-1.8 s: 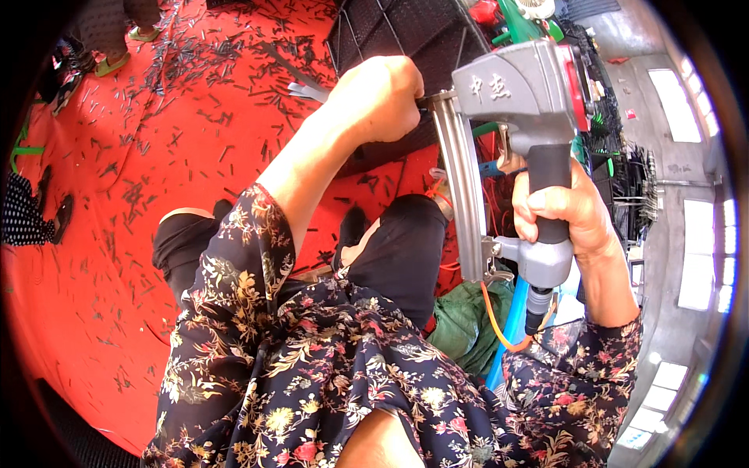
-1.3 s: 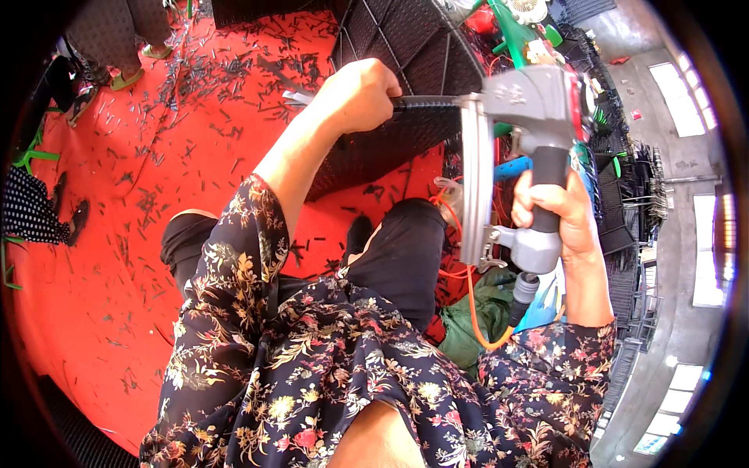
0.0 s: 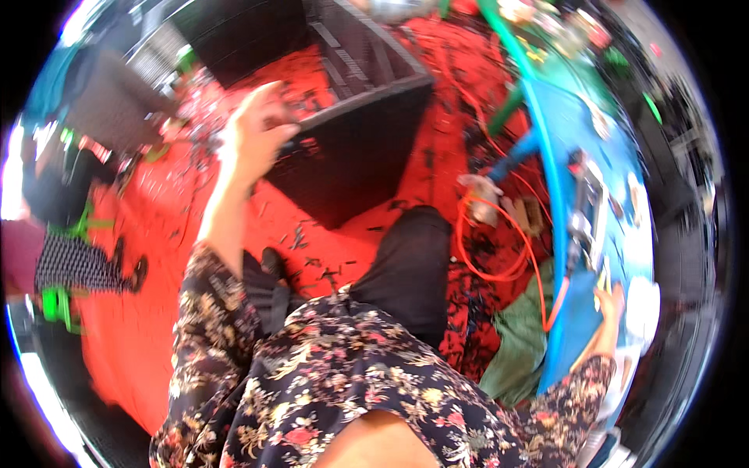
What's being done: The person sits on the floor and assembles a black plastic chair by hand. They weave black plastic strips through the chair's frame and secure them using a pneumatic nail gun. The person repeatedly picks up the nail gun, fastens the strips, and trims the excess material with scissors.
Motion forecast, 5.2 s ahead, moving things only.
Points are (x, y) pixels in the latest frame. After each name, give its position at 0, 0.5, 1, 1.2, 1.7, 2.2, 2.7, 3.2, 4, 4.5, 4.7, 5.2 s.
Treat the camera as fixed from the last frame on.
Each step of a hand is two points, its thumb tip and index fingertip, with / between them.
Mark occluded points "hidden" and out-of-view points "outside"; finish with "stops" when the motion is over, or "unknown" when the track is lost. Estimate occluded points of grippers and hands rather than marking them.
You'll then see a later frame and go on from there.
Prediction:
yellow-handled scissors: (604, 278) (369, 127) (288, 119) (297, 116) (617, 249) hidden hidden hidden hidden (592, 276) stops
black woven chair frame: (357, 111) (350, 123) (337, 124) (343, 121) (330, 108) (330, 108) (330, 108) (330, 108) (333, 104) (346, 104) (375, 117) hidden
left hand: (285, 129)/(280, 98) (306, 116)/(301, 114) (307, 117)/(304, 116) (309, 117)/(309, 116) (375, 265)/(369, 257) (340, 269)/(340, 247) (307, 281)/(301, 266) (302, 295)/(297, 279) (310, 304)/(305, 291) (315, 308)/(311, 293) (313, 311)/(315, 296) (301, 311)/(310, 300)
right hand: (597, 286)/(612, 282) (474, 146)/(483, 106) (397, 121)/(383, 83) (396, 109)/(391, 86) (616, 246)/(620, 252) (571, 174)/(580, 159) (386, 36)/(387, 12) (413, 26)/(415, 7) (392, 82)/(398, 68) (385, 85)/(389, 79) (380, 79)/(388, 81) (383, 87)/(393, 90)

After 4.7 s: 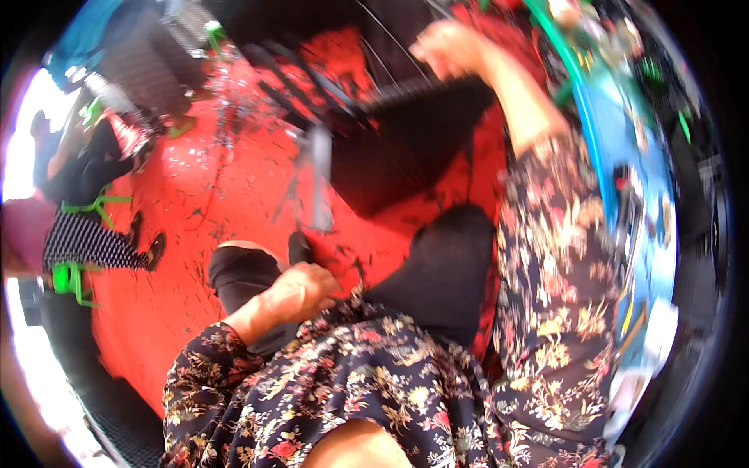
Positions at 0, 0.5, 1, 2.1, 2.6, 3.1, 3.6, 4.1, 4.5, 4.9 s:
black woven chair frame: (404, 99) hidden hidden (377, 144) (310, 208) (329, 202) (301, 220) (343, 180) (363, 181) (369, 175)
long black plastic strip: hidden hidden hidden (393, 61) (340, 100) (364, 97) (352, 107) (324, 142) (342, 140) (356, 162)
left hand: (326, 307)/(329, 292) (314, 305)/(324, 295) (336, 305)/(344, 297) (387, 153)/(359, 136) (322, 185)/(309, 175) (366, 179)/(339, 164) (370, 197)/(345, 188) (344, 209)/(347, 178) (351, 203)/(358, 176) (356, 213)/(355, 178)
right hand: (411, 59)/(421, 62) (415, 68)/(426, 71) (399, 77)/(408, 70) (375, 95)/(394, 109) (319, 132)/(341, 142) (354, 114)/(364, 139) (333, 103)/(350, 120) (332, 161)/(345, 159) (350, 147)/(333, 131) (367, 158)/(353, 163)

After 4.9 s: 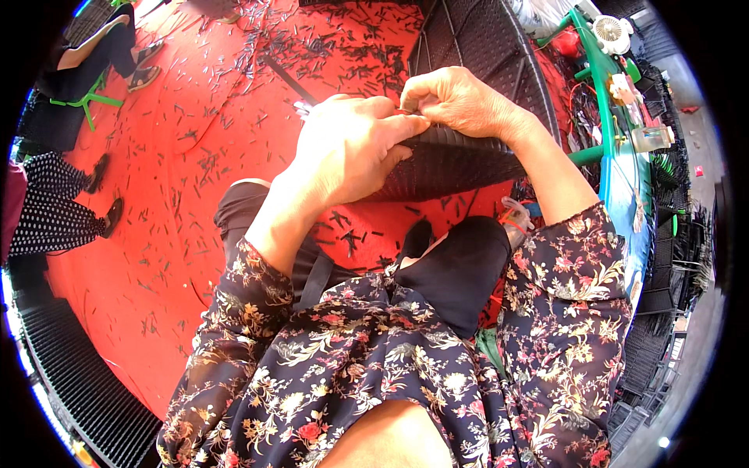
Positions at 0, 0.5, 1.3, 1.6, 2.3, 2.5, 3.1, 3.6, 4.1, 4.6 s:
black woven chair frame: (462, 117) (473, 117) (474, 117) (466, 105) (458, 117) (462, 119) (469, 119) (473, 124) (464, 151) (469, 142)
long black plastic strip: (412, 112) (418, 110) hidden hidden (431, 96) (420, 105) (421, 119) (438, 132) (445, 239) (430, 229)
left hand: (403, 155)/(419, 122) (405, 160)/(425, 127) (408, 161)/(427, 129) (409, 153)/(423, 123) (414, 146)/(401, 126) (411, 149)/(397, 131) (402, 163)/(406, 130) (405, 194)/(413, 169) (405, 237)/(394, 226) (406, 229)/(389, 219)
right hand: (424, 113)/(408, 113) (421, 106)/(403, 104) (420, 128)/(399, 122) (433, 153)/(439, 132) (435, 84)/(438, 84) (410, 79)/(414, 83) (409, 94)/(418, 94) (432, 107)/(440, 105) (449, 274)/(470, 265) (437, 186)/(438, 139)

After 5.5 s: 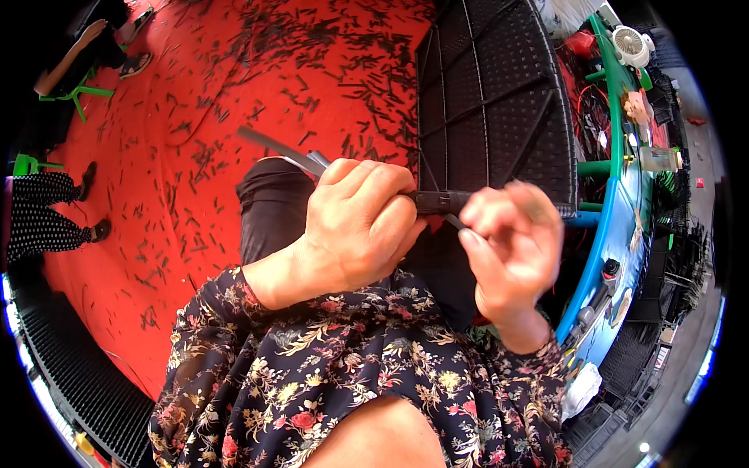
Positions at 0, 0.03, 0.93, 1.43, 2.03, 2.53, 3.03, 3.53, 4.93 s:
black woven chair frame: (480, 158) (476, 157) (500, 137) (486, 140) stops
long black plastic strip: (456, 223) (459, 227) (447, 190) (441, 172) stops
left hand: (415, 222)/(402, 217) (413, 222)/(401, 216) (394, 148)/(410, 126) (401, 263)/(414, 259) (351, 212)/(363, 208) (316, 202)/(321, 197) (257, 252)/(261, 248) (261, 262)/(262, 254) (268, 268)/(271, 258)
right hand: (461, 232)/(499, 183) (465, 241)/(500, 203) (442, 202)/(458, 185) (505, 238)/(511, 232) (421, 306)/(424, 303) (412, 302)/(414, 303) (412, 283)/(414, 284) (432, 291)/(435, 289) (419, 272)/(421, 270)

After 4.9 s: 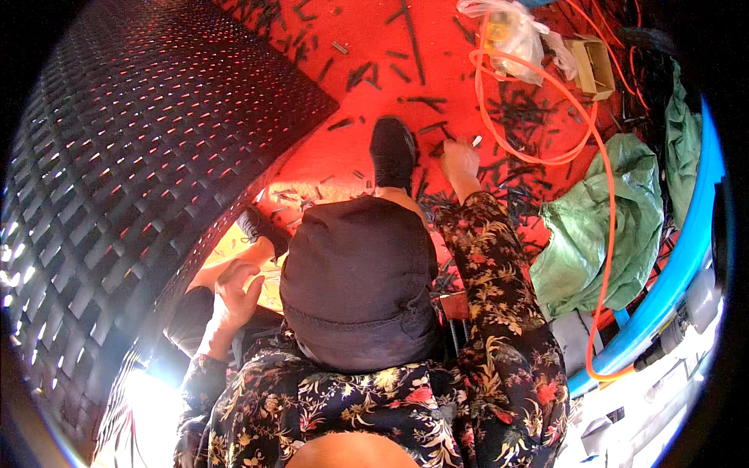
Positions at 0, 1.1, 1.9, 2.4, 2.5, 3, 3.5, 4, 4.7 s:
black woven chair frame: (146, 175) (146, 175) (146, 175) (113, 157) (77, 142) (125, 161) (141, 151) (143, 138) (132, 135)
long black plastic strip: (161, 216) (161, 216) (161, 216) (234, 344) (232, 351) (223, 388) (173, 414) stops
short black plastic strip offcut: (438, 150) (457, 109) (234, 415) (162, 388) (149, 381) (97, 348) hidden hidden hidden
left hand: (260, 281)/(254, 274) (289, 241)/(285, 238) (235, 408)/(215, 413) outside outside (101, 347)/(105, 340) (117, 349)/(128, 348) (115, 347)/(128, 345) (121, 353)/(120, 350)
right hand: (447, 149)/(449, 146) (469, 125)/(468, 119) (245, 409)/(234, 410) (153, 359)/(115, 366) (167, 370)/(136, 372) (186, 381)/(158, 378) (133, 385)/(114, 390) (131, 360)/(100, 355) (138, 355)/(106, 352)

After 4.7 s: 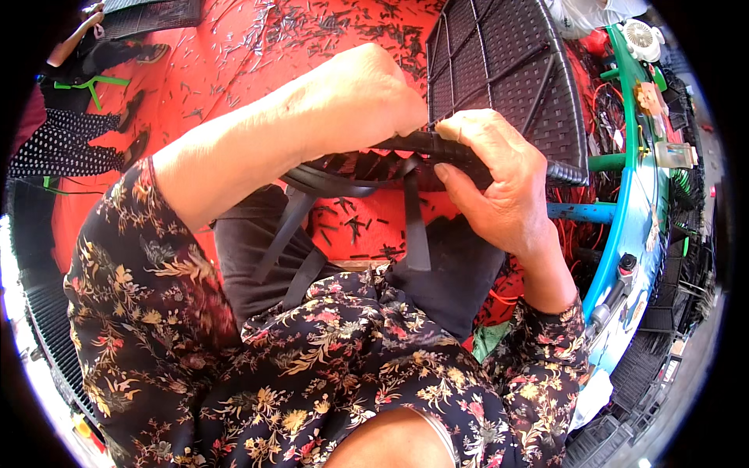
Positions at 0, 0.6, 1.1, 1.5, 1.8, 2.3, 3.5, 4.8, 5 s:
black woven chair frame: (491, 117) (490, 112) (491, 112) (486, 111) (482, 104) (483, 101) (490, 149) (484, 155) (483, 142)
left hand: (396, 136)/(378, 130) (408, 122)/(369, 125) (394, 126)/(391, 137) (392, 123)/(403, 123) (395, 123)/(398, 123) (380, 113)/(360, 109) (379, 221)/(365, 212) (385, 203)/(367, 199) (379, 139)/(377, 154)
right hand: (450, 167)/(446, 131) (443, 160)/(440, 121) (439, 156)/(437, 112) (437, 154)/(434, 112) (431, 150)/(427, 118) (433, 133)/(430, 117) (450, 218)/(450, 196) (451, 217)/(450, 186) (444, 198)/(443, 171)

